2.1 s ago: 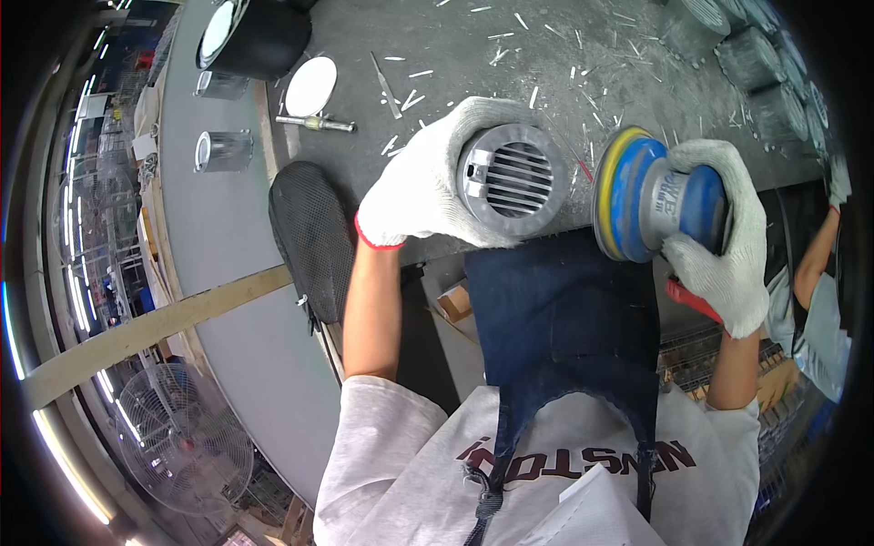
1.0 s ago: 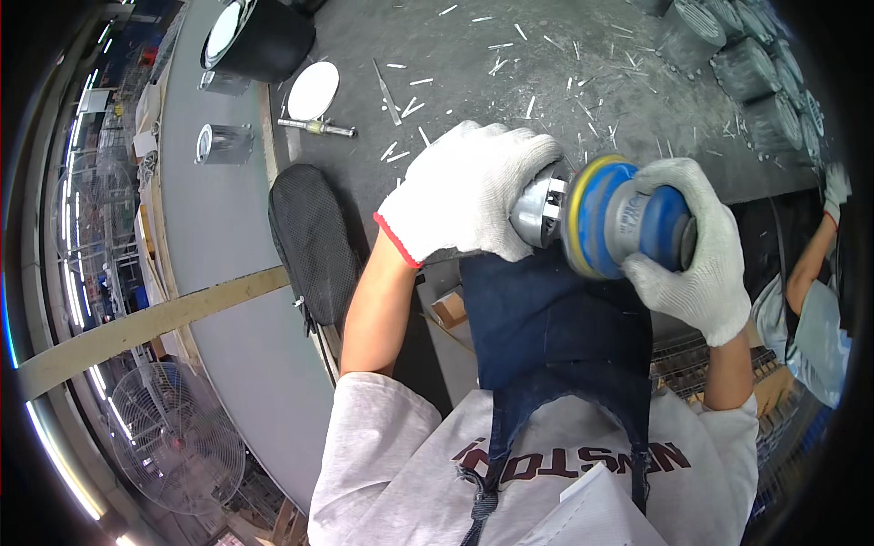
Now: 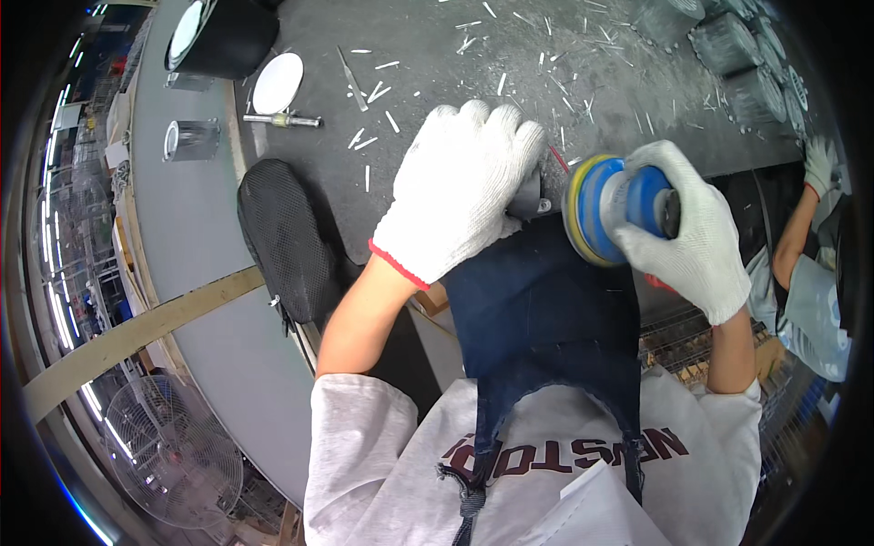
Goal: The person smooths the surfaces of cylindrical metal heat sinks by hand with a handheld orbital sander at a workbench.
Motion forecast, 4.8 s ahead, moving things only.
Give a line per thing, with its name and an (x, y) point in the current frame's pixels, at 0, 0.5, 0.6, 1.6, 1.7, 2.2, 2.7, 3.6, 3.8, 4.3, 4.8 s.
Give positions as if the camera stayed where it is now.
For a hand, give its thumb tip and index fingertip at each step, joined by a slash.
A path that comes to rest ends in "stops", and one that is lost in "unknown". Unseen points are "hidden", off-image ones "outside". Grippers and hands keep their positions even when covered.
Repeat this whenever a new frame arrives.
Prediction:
blue and yellow orbital sander: (617, 209) (579, 210) (578, 217) (606, 195) (584, 185) (594, 198) (580, 203) (570, 144) (562, 203) (665, 173) (667, 135)
cylindrical metal heat sink: (524, 195) (524, 201) (525, 201) (520, 142) (519, 151) (518, 152) (527, 147) (500, 158) (504, 156) (466, 181) (174, 166)
left hand: (512, 203)/(524, 148) (514, 211)/(525, 156) (514, 212)/(524, 156) (537, 206)/(507, 90) (538, 215)/(523, 98) (523, 209)/(528, 101) (542, 195)/(527, 96) (533, 206)/(507, 99) (525, 206)/(507, 107) (499, 252)/(465, 114) (221, 140)/(168, 164)
right hand: (620, 233)/(633, 168) (577, 246)/(583, 178) (578, 255)/(583, 188) (612, 225)/(623, 156) (591, 220)/(601, 147) (603, 246)/(603, 162) (587, 249)/(591, 164) (583, 185)/(580, 102) (569, 257)/(576, 177) (689, 185)/(663, 150) (705, 133)/(664, 120)

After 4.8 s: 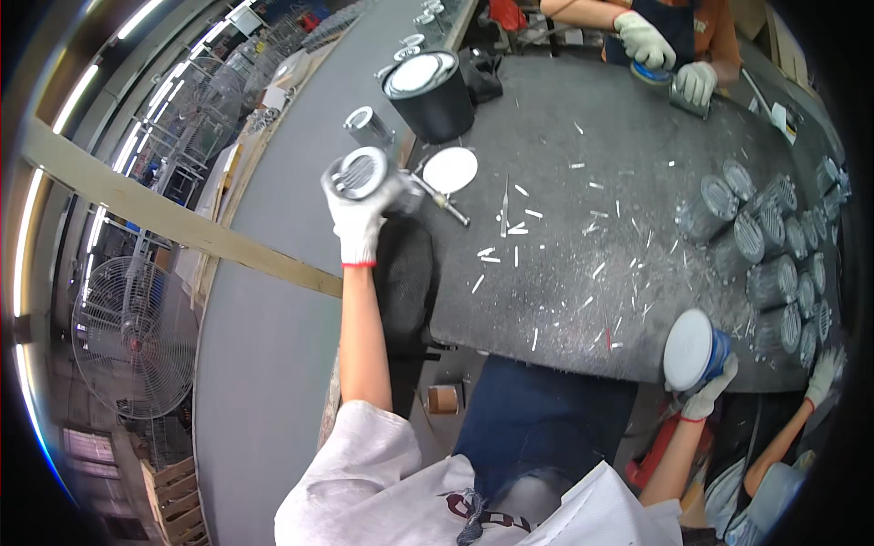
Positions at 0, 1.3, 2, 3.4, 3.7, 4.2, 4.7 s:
blue and yellow orbital sander: (698, 351) (676, 351) (654, 360) (592, 408) (632, 404) (607, 382) (607, 386)
cylindrical metal heat sink: (369, 177) (390, 214) stops
cylindrical metal heat sink: (707, 207) (634, 217) (558, 321) (577, 297) (585, 350) (589, 345) (591, 346)
left hand: (395, 181)/(342, 160) (640, 215)/(631, 174) (541, 345)/(564, 290) (560, 299)/(578, 260) (546, 358)/(580, 321) (549, 355)/(583, 317) (549, 357)/(584, 315)
right hand: (729, 356)/(701, 337) (713, 348)/(700, 337) (650, 372)/(669, 339) (585, 437)/(612, 391) (623, 427)/(655, 383) (600, 409)/(627, 360) (597, 419)/(626, 369)

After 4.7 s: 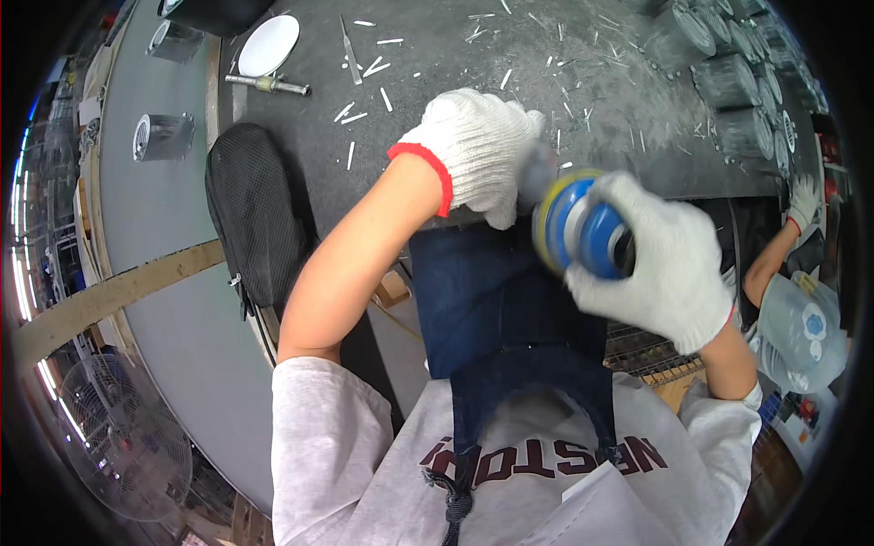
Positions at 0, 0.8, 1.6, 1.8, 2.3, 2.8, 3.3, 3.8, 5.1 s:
blue and yellow orbital sander: (582, 227) (597, 210) (597, 174) (589, 173) (537, 140) (555, 156) (536, 146) (571, 176) (577, 200)
cylindrical metal heat sink: (534, 177) (522, 198) (496, 161) (499, 163) (451, 140) (449, 138) (448, 143) (428, 137) (506, 165)
left hand: (485, 209)/(508, 141) (493, 174)/(534, 145) (488, 197)/(520, 99) (509, 184)/(528, 110) (467, 194)/(479, 79) (462, 192)/(464, 77) (469, 198)/(481, 84) (447, 205)/(424, 82) (481, 204)/(487, 135)
right hand: (584, 274)/(601, 198) (588, 238)/(615, 171) (603, 212)/(610, 129) (605, 215)/(606, 132) (543, 185)/(551, 96) (564, 203)/(561, 113) (537, 195)/(549, 95) (589, 225)/(591, 136) (573, 229)/(588, 169)

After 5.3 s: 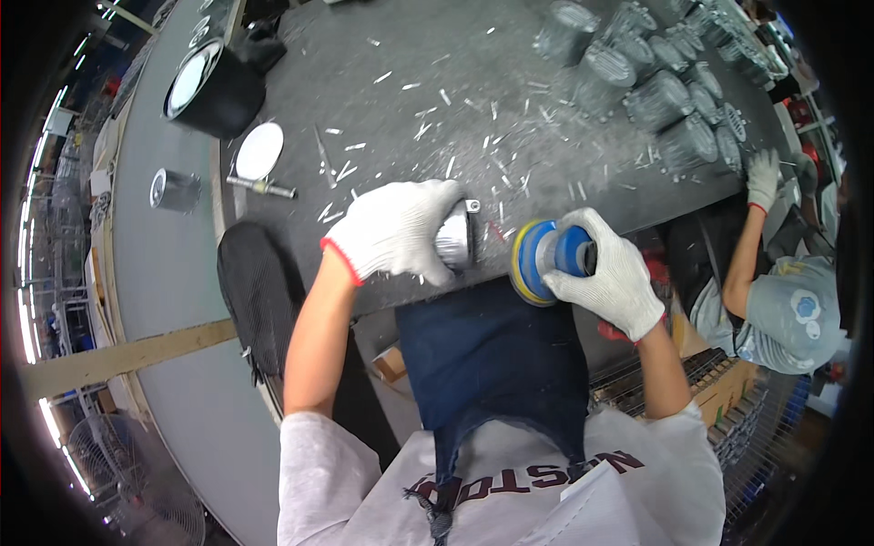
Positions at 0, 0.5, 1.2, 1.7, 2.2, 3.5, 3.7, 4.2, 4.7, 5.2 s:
blue and yellow orbital sander: (552, 259) (516, 241) (520, 253) (508, 282) (509, 231) (622, 210) (620, 206) (564, 234) (505, 260) (621, 207)
cylindrical metal heat sink: (455, 233) (457, 227) (450, 231) (468, 236) (450, 251) (429, 253) (321, 209) (448, 251) (452, 254) (445, 246)
left hand: (447, 275)/(456, 204) (479, 270)/(456, 181) (466, 275)/(453, 185) (474, 260)/(447, 203) (477, 283)/(432, 199) (467, 301)/(408, 195) (371, 233)/(294, 174) (481, 295)/(436, 208) (483, 295)/(445, 206) (472, 290)/(436, 195)
right hand: (547, 278)/(564, 229) (525, 264)/(535, 204) (520, 288)/(522, 215) (515, 316)/(520, 248) (516, 255)/(521, 195) (659, 194)/(636, 183) (655, 195)/(634, 185) (582, 270)/(572, 199) (527, 305)/(505, 230) (635, 221)/(627, 187)

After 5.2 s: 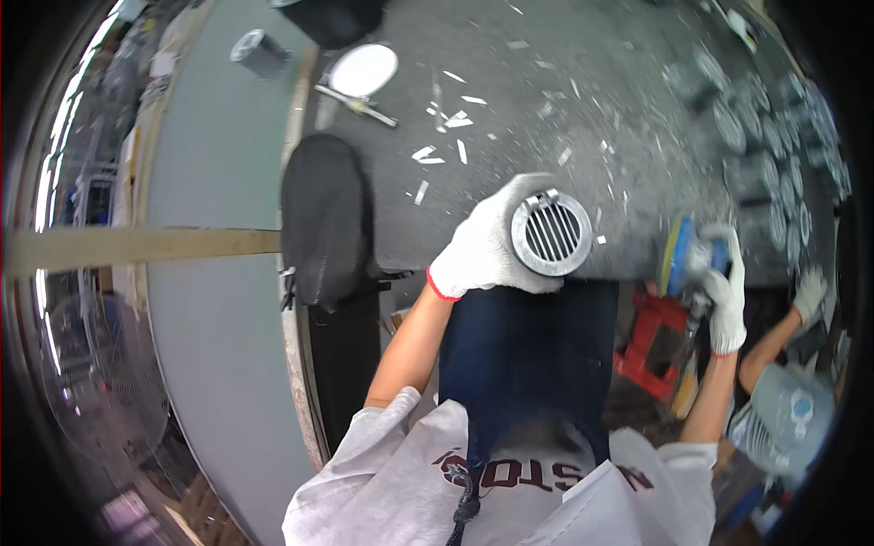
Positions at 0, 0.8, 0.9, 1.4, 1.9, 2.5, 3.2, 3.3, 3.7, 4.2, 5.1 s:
blue and yellow orbital sander: (694, 257) (683, 255) (677, 258) (679, 252) (687, 258) (618, 227) (635, 272) (656, 272) (604, 281) (609, 264) (546, 239)
cylindrical metal heat sink: (550, 232) (312, 122) (284, 113) stops
cylindrical metal heat sink: (713, 130) (713, 130) (713, 130) (709, 130) (535, 191) (550, 241) (553, 223) (546, 243) (550, 253) (554, 250) (473, 206)
left hand: (552, 284)/(548, 179) (262, 95)/(201, 120) (345, 34)/(279, 33) (727, 168)/(699, 95) (548, 246)/(563, 150) (539, 278)/(532, 212) (531, 246)/(551, 191) (524, 254)/(559, 201) (517, 273)/(539, 215) (516, 276)/(540, 214) (469, 263)/(518, 174)
right hand: (703, 274)/(704, 240) (712, 264)/(692, 240) (709, 261)/(689, 240) (707, 260)/(690, 230) (723, 260)/(701, 237) (611, 254)/(633, 195) (632, 300)/(652, 242) (645, 305)/(668, 245) (596, 318)/(620, 252) (601, 301)/(624, 238) (553, 286)/(562, 210)

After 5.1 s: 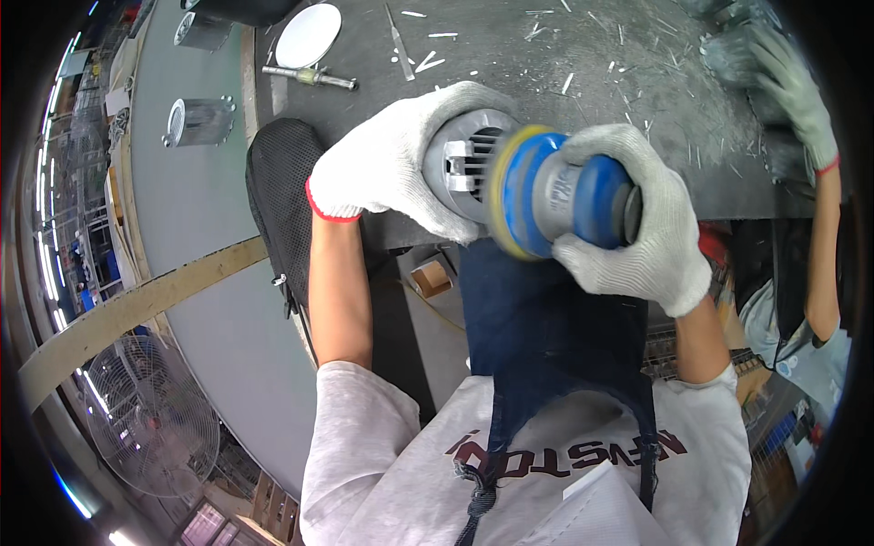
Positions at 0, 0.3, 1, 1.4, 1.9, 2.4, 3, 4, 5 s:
blue and yellow orbital sander: (561, 194) (615, 202) (651, 232) (643, 231) (587, 233) (635, 269) (622, 215) (632, 223) (612, 264)
cylindrical metal heat sink: (464, 164) (510, 180) (487, 184) (542, 186) (548, 199) (570, 127) (563, 150) (566, 159) (577, 176)
left hand: (473, 235)/(514, 116) (494, 239)/(539, 130) (486, 250)/(511, 115) (530, 183)/(562, 131) (542, 180)/(563, 148) (544, 135)/(586, 75) (578, 216)/(583, 97) (578, 217)/(588, 115) (583, 216)/(576, 117)
right hand: (577, 250)/(577, 156) (626, 262)/(626, 153) (651, 285)/(666, 193) (643, 262)/(663, 196) (584, 274)/(599, 205) (631, 296)/(654, 237) (619, 252)/(641, 168) (613, 260)/(651, 182) (594, 316)/(632, 227)

